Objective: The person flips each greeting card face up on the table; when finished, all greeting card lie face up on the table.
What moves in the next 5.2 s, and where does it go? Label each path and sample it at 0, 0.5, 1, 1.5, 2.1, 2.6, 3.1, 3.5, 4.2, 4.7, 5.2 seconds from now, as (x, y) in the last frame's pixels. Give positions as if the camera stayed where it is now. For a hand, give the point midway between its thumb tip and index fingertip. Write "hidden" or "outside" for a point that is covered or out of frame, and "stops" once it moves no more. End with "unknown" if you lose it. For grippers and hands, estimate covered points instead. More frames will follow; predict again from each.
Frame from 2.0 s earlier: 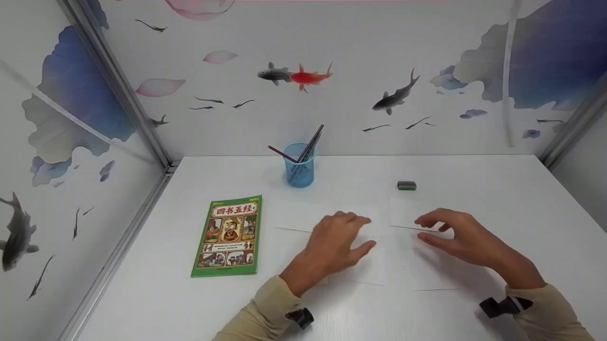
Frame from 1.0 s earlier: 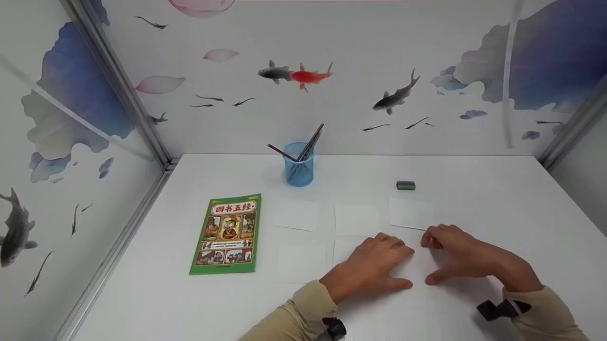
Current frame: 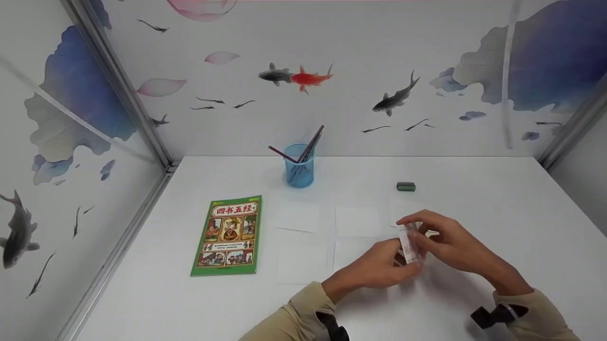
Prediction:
pink carnation greeting card: (411, 243) (412, 238) (415, 258) (421, 258) stops
red calligraphy card (桃李满天下): (359, 261) (359, 261) (359, 261) (359, 261) (359, 261) (361, 259) (361, 259) (364, 236) (362, 229) (363, 241) (360, 258)
left hand: (426, 256) (396, 232) (407, 244) (395, 255) (351, 265) (351, 259) (355, 262) (367, 241) (357, 227) (354, 225) (353, 244)
right hand: (408, 229) (419, 222) (410, 242) (421, 247) (388, 246) (372, 259) (374, 260) (369, 221) (372, 224) (372, 219) (366, 247)

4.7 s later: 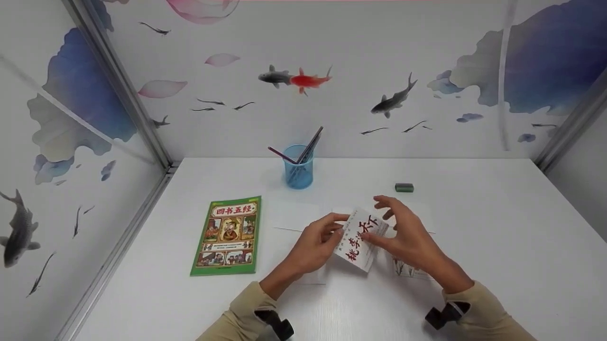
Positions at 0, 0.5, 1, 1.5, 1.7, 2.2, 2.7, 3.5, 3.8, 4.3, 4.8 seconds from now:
red calligraphy card (桃李满天下): (361, 241) (358, 257) (361, 257) (364, 253) stops
plum blossom greeting card: (301, 266) (301, 266) (301, 266) (301, 266) (301, 266) (303, 264) (305, 268) (304, 268) (305, 264) (305, 226) (308, 232)
left hand: (353, 225) (352, 244) (351, 250) (329, 247) (310, 255) (305, 265) (309, 270) (307, 267) (308, 257) (312, 224) (311, 229)
right hand: (370, 219) (365, 247) (371, 250) (368, 239) (346, 244) (315, 261) (316, 268) (316, 269) (316, 257) (310, 222) (317, 219)

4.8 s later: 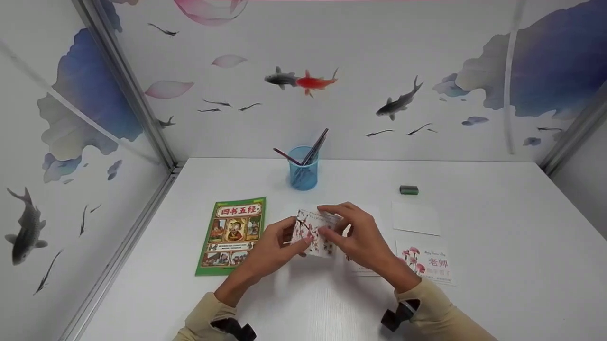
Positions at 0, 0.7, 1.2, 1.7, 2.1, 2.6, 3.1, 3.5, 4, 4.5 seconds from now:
plum blossom greeting card: (314, 233) (313, 243) (301, 259) (301, 261) (303, 255) stops
left hand: (317, 230) (309, 224) (309, 237) (307, 251) (308, 248) (310, 247) (349, 233) (390, 226) (399, 230) (406, 219)
right hand: (323, 220) (320, 226) (316, 256) (320, 262) (323, 258) (326, 257) (383, 231) (428, 215) (424, 222) (433, 190)

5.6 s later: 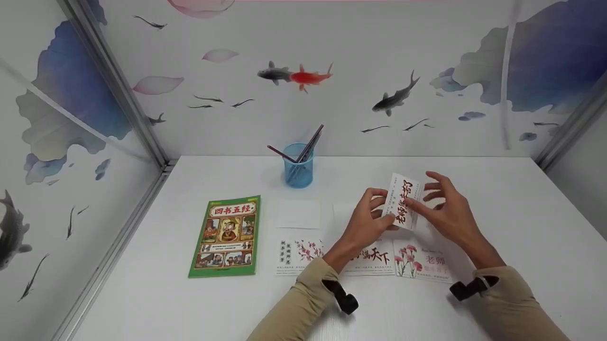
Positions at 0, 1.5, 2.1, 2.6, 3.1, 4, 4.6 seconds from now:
red calligraphy card (老师您辛苦了): (403, 202) (414, 215) stops
red calligraphy card (师恩难忘): (351, 214) (351, 214) (351, 214) (355, 216) (355, 214) (355, 212) (360, 205)
left hand: (397, 204) (404, 220) (348, 215) (341, 221) (347, 220) (351, 217) (348, 203)
right hand: (418, 188) (424, 218) (387, 214) (375, 217) (370, 208) (362, 205) (378, 194)

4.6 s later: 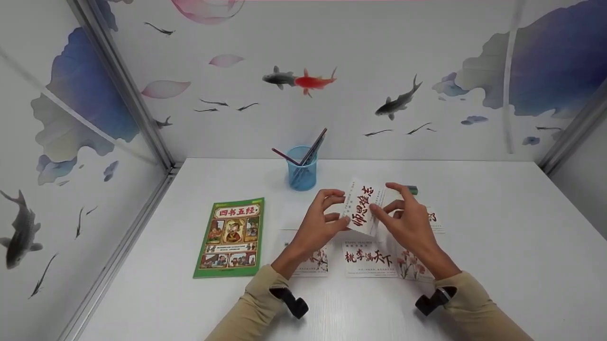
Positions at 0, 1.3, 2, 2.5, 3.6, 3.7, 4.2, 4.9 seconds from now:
left hand: (351, 206) (349, 226) (348, 229) (308, 223) (304, 221) (303, 222) (306, 219) (312, 214)
right hand: (381, 197) (380, 217) (376, 224) (346, 225) (318, 216) (318, 215) (325, 199) (312, 205)

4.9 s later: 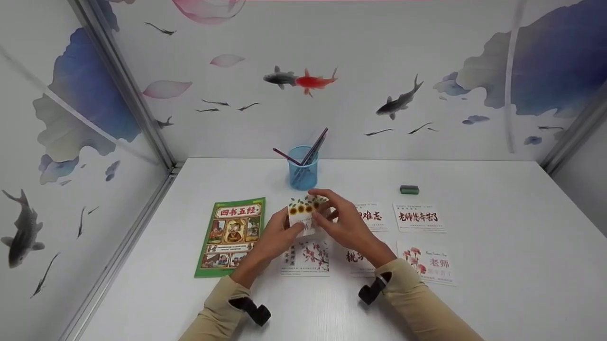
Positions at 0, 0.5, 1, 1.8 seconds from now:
left hand: (313, 214) (307, 206) (295, 199) (300, 226)
right hand: (313, 205) (326, 200) (322, 204) (321, 223)

